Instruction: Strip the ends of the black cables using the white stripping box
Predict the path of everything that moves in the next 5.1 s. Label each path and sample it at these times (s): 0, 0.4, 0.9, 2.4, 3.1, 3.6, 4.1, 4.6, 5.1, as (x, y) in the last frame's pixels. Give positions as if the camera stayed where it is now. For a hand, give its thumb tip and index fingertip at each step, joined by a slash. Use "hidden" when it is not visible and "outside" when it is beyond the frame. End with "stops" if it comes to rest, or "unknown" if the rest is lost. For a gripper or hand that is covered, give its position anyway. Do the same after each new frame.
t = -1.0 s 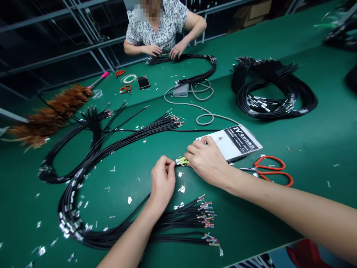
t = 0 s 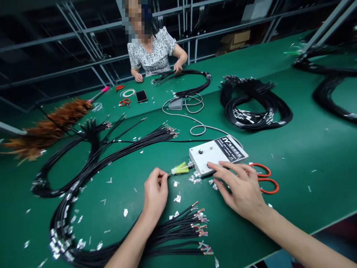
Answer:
black cable: (133, 226) (127, 233) (104, 219) (126, 213) stops
black cable: hidden hidden hidden (130, 243) (127, 246) (130, 247) (132, 247) (126, 237) (126, 232)
left hand: (166, 173)/(167, 179) (156, 182)/(156, 176) (128, 181)/(129, 181) (184, 197)/(183, 205) (182, 194)/(177, 201) (180, 191)/(179, 195) (175, 193)/(179, 200) (168, 176)/(169, 181) (169, 172)/(170, 178)
right hand: (216, 176)/(213, 177) (205, 215)/(194, 211) (206, 246)/(190, 246) (191, 191)/(185, 190) (178, 195)/(181, 199) (180, 193)/(184, 199) (180, 191)/(184, 195) (184, 168)/(181, 167) (183, 164)/(185, 169)

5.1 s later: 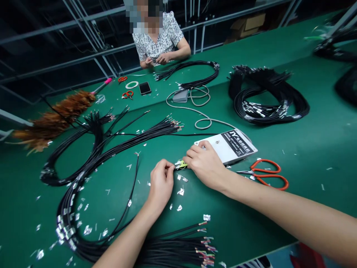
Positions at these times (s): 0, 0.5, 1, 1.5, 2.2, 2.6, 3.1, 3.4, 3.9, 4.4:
black cable: (129, 222) (132, 220) (131, 222) (124, 191) (134, 202) stops
black cable: hidden hidden hidden (152, 243) (137, 242) (130, 241) (130, 241) (131, 241) (132, 240) (136, 240)
left hand: (173, 165)/(174, 172) (173, 165)/(174, 170) (169, 166)/(169, 173) (112, 157)/(113, 159) (185, 220)/(188, 228) (180, 197)/(184, 204) (180, 196)/(181, 202) (182, 196)/(181, 202) (180, 199)/(181, 204) (187, 200)/(188, 194)
right hand: (187, 158)/(189, 163) (192, 161)/(190, 158) (224, 170)/(220, 174) (214, 201)/(204, 203) (210, 202)/(204, 205) (197, 195)/(188, 187) (192, 201)/(182, 192) (192, 194)/(186, 182) (183, 193)/(184, 195) (179, 196)/(184, 199)

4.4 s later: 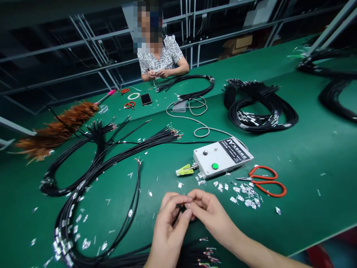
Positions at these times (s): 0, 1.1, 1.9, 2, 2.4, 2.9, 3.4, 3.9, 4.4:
black cable: (139, 249) (136, 248) (137, 217) (137, 217) (138, 216) (138, 217) (117, 206) (132, 211) (132, 211)
black cable: hidden hidden hidden hidden hidden hidden hidden (159, 253) (139, 251)
left hand: (188, 207)/(190, 202) (180, 196)/(179, 203) (175, 172)/(173, 176) (175, 172)/(173, 176) (175, 173)/(174, 177) (174, 173)/(173, 179) (136, 170)/(133, 165) (146, 186)/(145, 182) (182, 230)/(186, 235)
right hand: (181, 203)/(186, 207) (185, 193)/(189, 198) (188, 167)/(191, 171) (189, 168)/(191, 171) (188, 171)/(188, 167) (224, 177)/(218, 179) (215, 202)/(206, 204) (215, 206)/(208, 211) (206, 208)/(198, 213)

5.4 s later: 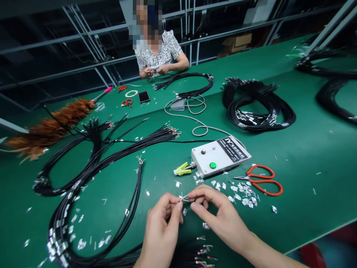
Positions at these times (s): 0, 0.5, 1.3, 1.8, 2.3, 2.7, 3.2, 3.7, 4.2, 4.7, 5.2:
black cable: (136, 247) (138, 245) (135, 245) (134, 230) (134, 227) (135, 226) (136, 226) (139, 223) (125, 193) (134, 211) hidden
left hand: (182, 201)/(183, 210) (188, 203)/(190, 200) (180, 188)/(177, 197) (173, 171)/(169, 178) (172, 170)/(169, 176) (173, 170)/(169, 176) (172, 171)/(171, 176) (169, 172)/(168, 177) (114, 170)/(113, 172) (168, 238)/(174, 246) outside
right hand: (192, 202)/(187, 199) (182, 199)/(183, 206) (183, 187)/(184, 191) (185, 166)/(187, 170) (186, 165)/(187, 169) (187, 165)/(187, 169) (186, 170)/(184, 165) (221, 175)/(219, 180) (212, 218)/(206, 221) (208, 217)/(202, 219) (205, 207)/(199, 212)

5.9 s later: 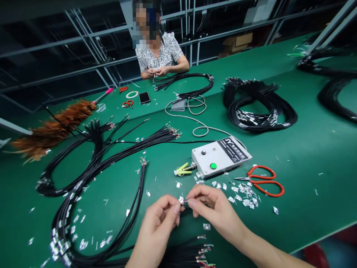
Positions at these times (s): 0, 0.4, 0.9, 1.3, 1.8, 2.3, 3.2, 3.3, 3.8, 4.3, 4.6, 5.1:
black cable: (131, 248) (135, 243) (135, 244) (130, 246) (133, 231) (134, 229) (130, 203) (129, 197) (138, 207) hidden hidden hidden
black cable: hidden hidden hidden hidden hidden hidden hidden (157, 249) (144, 256) (131, 255) (129, 255) (130, 258)
left hand: (183, 203)/(181, 215) (190, 198)/(188, 198) (181, 192)/(177, 200) (174, 183)/(171, 190) (172, 173)/(169, 178) (172, 172)/(170, 177) (131, 171)/(131, 174) (114, 173)/(112, 176) (189, 226)/(195, 231) (182, 210)/(181, 215) (179, 208)/(177, 209) (177, 206)/(179, 207)
right hand: (184, 202)/(187, 204) (180, 201)/(188, 206) (186, 194)/(185, 192) (183, 177)/(185, 177) (185, 167)/(189, 171) (188, 170)/(187, 165) (219, 194)/(212, 196) (213, 210)/(205, 211) (202, 221)/(200, 230) (183, 209)/(182, 210) (176, 206)/(178, 210) (176, 207)/(180, 213)

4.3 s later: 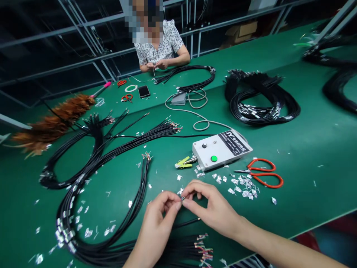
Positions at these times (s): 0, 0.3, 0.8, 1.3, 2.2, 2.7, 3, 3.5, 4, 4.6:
black cable: (134, 241) (132, 241) (134, 244) (135, 239) (135, 219) (137, 217) (137, 216) (132, 218) (129, 199) (145, 199)
black cable: (177, 226) (177, 226) (177, 226) (177, 226) (173, 188) (175, 182) (177, 181) (171, 191) (150, 215) (145, 222)
left hand: (183, 200)/(182, 205) (180, 199)/(178, 199) (178, 196)/(180, 198) (176, 194)/(177, 201) (172, 169)/(171, 176) (174, 166)/(173, 172) (174, 166)/(173, 173) (169, 168)/(167, 175) (129, 166)/(126, 157) (192, 198)/(195, 202)
right hand: (184, 199)/(183, 200) (177, 196)/(179, 200) (177, 198)/(181, 203) (187, 209)/(189, 215) (187, 161)/(185, 161) (186, 160)/(187, 163) (201, 160)/(198, 156) (223, 167)/(218, 172) (194, 192)/(193, 199) (198, 193)/(194, 185)

